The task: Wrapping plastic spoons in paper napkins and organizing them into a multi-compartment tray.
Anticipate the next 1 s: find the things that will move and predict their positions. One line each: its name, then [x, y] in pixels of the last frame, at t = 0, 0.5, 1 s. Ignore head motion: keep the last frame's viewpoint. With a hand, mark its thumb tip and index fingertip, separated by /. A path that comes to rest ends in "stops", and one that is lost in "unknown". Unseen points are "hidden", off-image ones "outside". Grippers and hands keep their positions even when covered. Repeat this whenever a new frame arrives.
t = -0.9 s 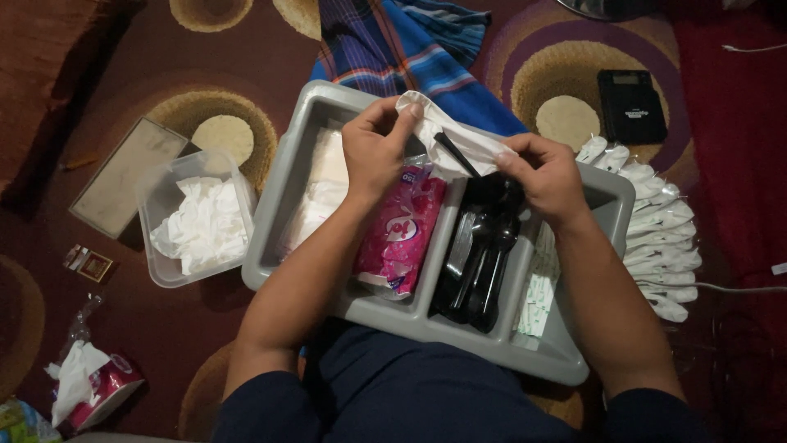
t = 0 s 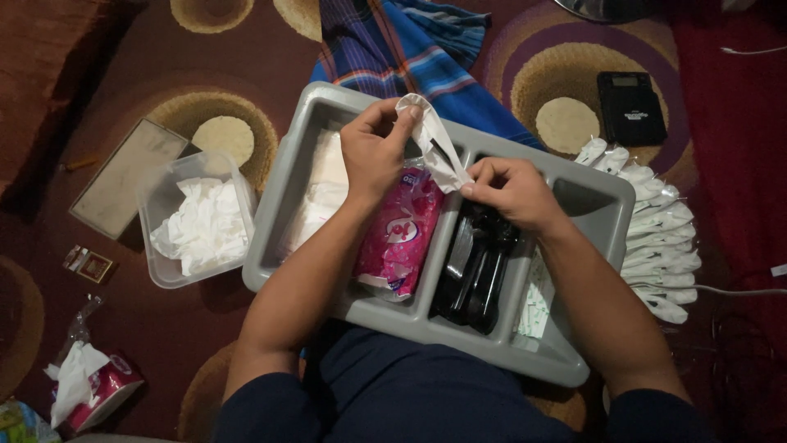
white paper napkin: [433, 143] [432, 146] [442, 170]
black plastic spoon: [440, 150] [439, 153] [448, 173]
left hand: [419, 111]/[414, 103] [422, 111]/[418, 105] [444, 129]/[439, 124]
right hand: [463, 195]/[480, 199] [459, 194]/[468, 165] [456, 226]/[455, 142]

